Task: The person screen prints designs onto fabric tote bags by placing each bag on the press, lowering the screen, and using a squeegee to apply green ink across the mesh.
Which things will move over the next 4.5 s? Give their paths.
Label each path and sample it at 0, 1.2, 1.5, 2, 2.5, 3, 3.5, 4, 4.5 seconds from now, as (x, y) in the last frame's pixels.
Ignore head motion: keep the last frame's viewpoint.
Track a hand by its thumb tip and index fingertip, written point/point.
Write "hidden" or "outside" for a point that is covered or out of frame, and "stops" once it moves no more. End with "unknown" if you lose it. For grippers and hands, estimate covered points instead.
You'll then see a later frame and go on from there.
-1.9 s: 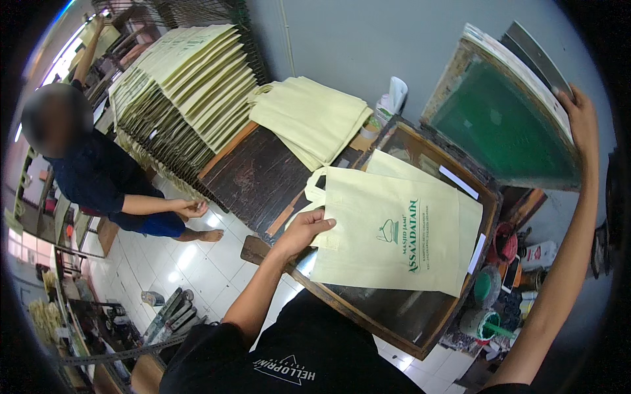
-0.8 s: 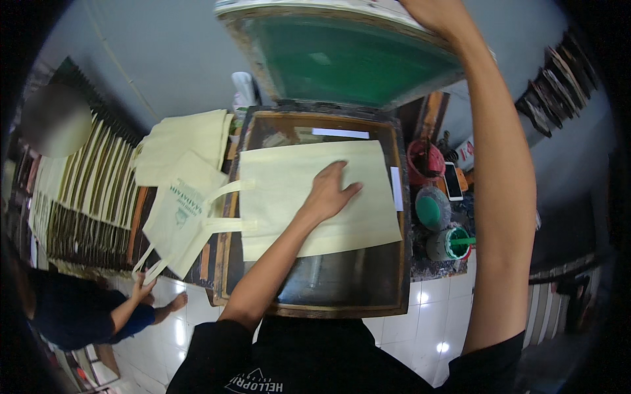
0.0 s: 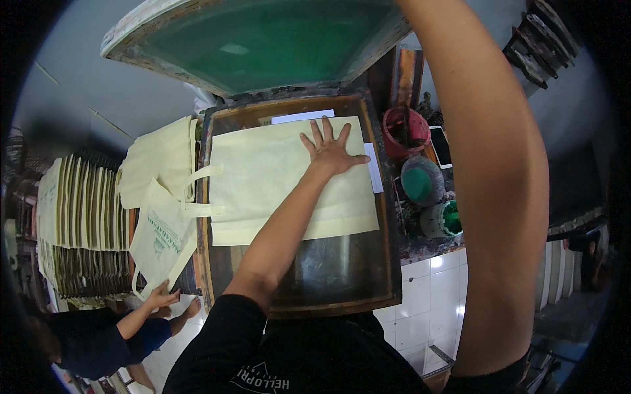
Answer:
green mesh printing screen frame: (266, 41) (299, 174) (299, 173) (298, 176) (289, 176) (289, 176) (289, 176) (279, 169) (271, 51)
metal squeegee: hidden (287, 221) (293, 245) (280, 116) (270, 109) (278, 153) (288, 244) (272, 220) outside
cream fabric tote bag: (291, 182) (218, 192) stops
left hand: (370, 162)/(345, 125) (290, 267)/(297, 273) (289, 268)/(293, 276) (281, 271)/(291, 272) (250, 119)/(245, 104) (259, 156)/(256, 147) (264, 248)/(261, 241) (245, 264)/(161, 232) (231, 248)/(189, 238)
right hand: outside (312, 227)/(319, 223) (321, 246)/(327, 240) (298, 121)/(301, 109) (284, 118)/(307, 104) (290, 161)/(317, 148) (303, 247)/(325, 235) (330, 228)/(324, 215) outside

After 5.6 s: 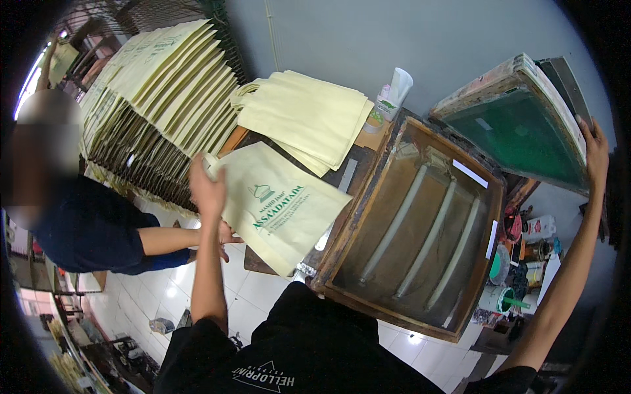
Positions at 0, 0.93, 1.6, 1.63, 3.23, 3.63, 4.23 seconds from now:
green mesh printing screen frame: (513, 123) (522, 139) (512, 119) (512, 118) hidden hidden (443, 209)
metal squeegee: (570, 89) (578, 107) hidden hidden hidden hidden (448, 254)
cream fabric tote bag: (278, 205) (83, 76) (83, 76) (83, 76) hidden hidden hidden
cream fabric tote bag: (306, 116) (309, 114) (389, 205) (392, 210) (404, 205) (410, 205) (382, 150)
left hand: (219, 167)/(205, 154) (335, 159)/(332, 152) (412, 267)/(420, 259) (419, 270)/(428, 262) (483, 227)/(479, 189) (496, 219)/(489, 179) (413, 279)/(409, 286)
right hand: (582, 122)/(593, 119) (589, 142)/(592, 139) (569, 98)/(569, 95) (572, 102)/(572, 99) unknown

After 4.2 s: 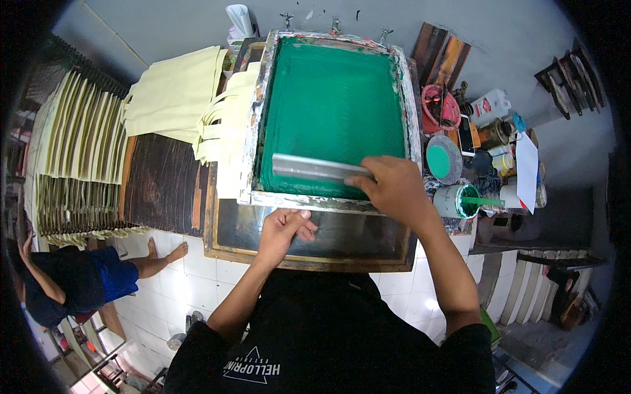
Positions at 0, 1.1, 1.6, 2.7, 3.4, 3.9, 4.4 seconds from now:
green mesh printing screen frame: (335, 118) (333, 124) (333, 124) (323, 93) outside outside outside
metal squeegee: (325, 169) (326, 48) (324, 89) (331, 82) hidden hidden hidden
cream fabric tote bag: (237, 123) (237, 123) (237, 123) (237, 123) (263, 119) (208, 138) (208, 138)
cream fabric tote bag: hidden hidden hidden hidden (354, 141) (316, 130) (321, 127)
left hand: (306, 211)/(310, 221) (309, 47)/(306, 34) (302, 86)/(299, 79) (269, 165)/(169, 101) (180, 130)/(168, 126) (391, 116)/(376, 82) (400, 118)/(385, 83)
right hand: (352, 180)/(368, 174) (333, 60)/(357, 52) (335, 101)/(359, 92) (403, 117)/(410, 103) unknown

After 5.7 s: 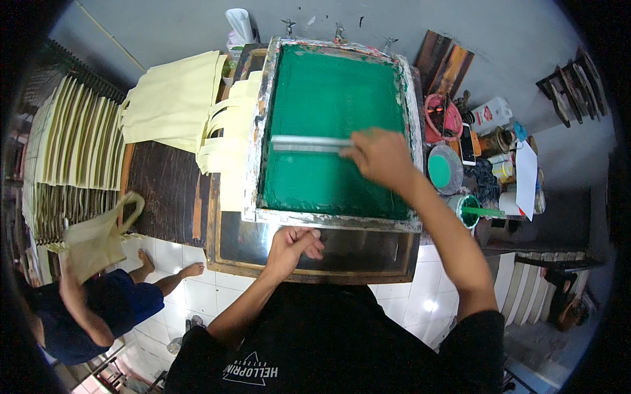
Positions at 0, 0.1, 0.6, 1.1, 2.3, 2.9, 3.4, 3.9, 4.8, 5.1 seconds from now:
green mesh printing screen frame: (337, 130) (337, 132) (336, 133) (336, 133) (336, 89) (381, 7) (377, 6) (374, 4) (364, 4) (360, 4)
metal squeegee: (320, 145) (326, 104) (332, 58) (331, 91) (365, 43) hidden hidden hidden hidden hidden
cream fabric tote bag: (237, 133) (237, 133) (237, 133) (237, 133) (237, 133) (309, 115) (159, 148) (162, 136) stops
cream fabric tote bag: hidden hidden hidden hidden hidden (317, 189) (317, 189) (310, 144) (315, 140) (316, 139)
left hand: (316, 232)/(320, 237) (316, 233)/(321, 238) (318, 117)/(318, 109) (310, 89)/(306, 80) (274, 152)/(178, 92) (241, 134)/(222, 128) (115, 193)/(109, 200) (355, 132)/(333, 94) unknown
right hand: (344, 153)/(360, 147) (346, 113)/(361, 107) (343, 69)/(363, 60) (339, 101)/(366, 94) (437, 91)/(443, 73) unknown

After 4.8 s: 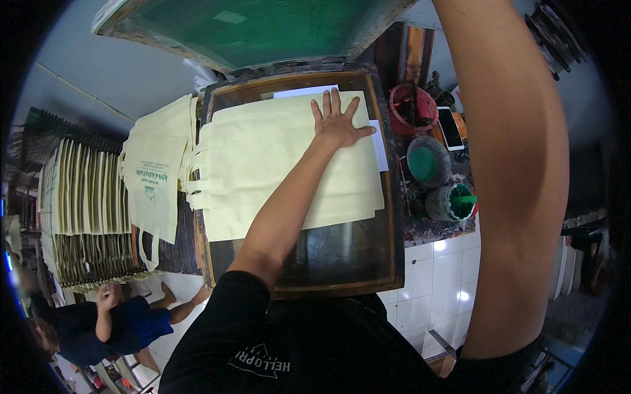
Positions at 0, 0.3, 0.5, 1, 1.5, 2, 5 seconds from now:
green mesh printing screen frame: (267, 27) (262, 29) (263, 48) (306, 143) (307, 153) (301, 154) (283, 24)
metal squeegee: hidden hidden hidden (288, 219) (282, 87) (274, 80) hidden
cream fabric tote bag: (289, 161) (291, 159) (161, 191) stops

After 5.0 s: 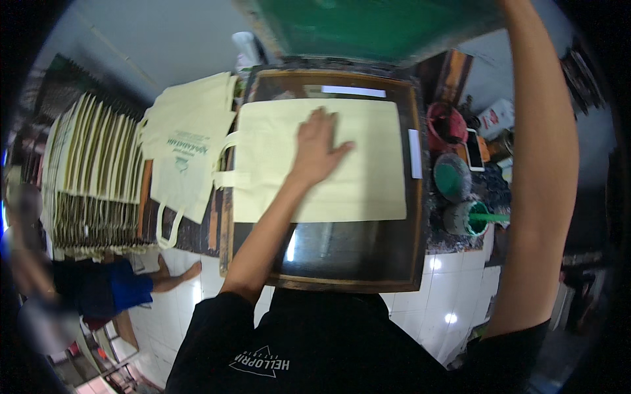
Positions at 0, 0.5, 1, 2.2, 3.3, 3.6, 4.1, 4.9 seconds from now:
green mesh printing screen frame: (365, 25) hidden hidden (341, 142) (338, 147) (338, 147) (338, 147) (353, 37)
metal squeegee: hidden hidden hidden (322, 203) (333, 93) (331, 129) (329, 212) outside
cream fabric tote bag: (317, 161) (320, 159) (317, 158) (248, 128) (248, 128) (248, 128) (248, 128) (334, 136)
left hand: (345, 144)/(326, 113) (407, 144)/(393, 108) (413, 140)/(394, 101) (323, 239)/(327, 245) (315, 93)/(312, 84) (310, 129)/(307, 122) (304, 227)/(298, 199) (267, 159)/(241, 135)

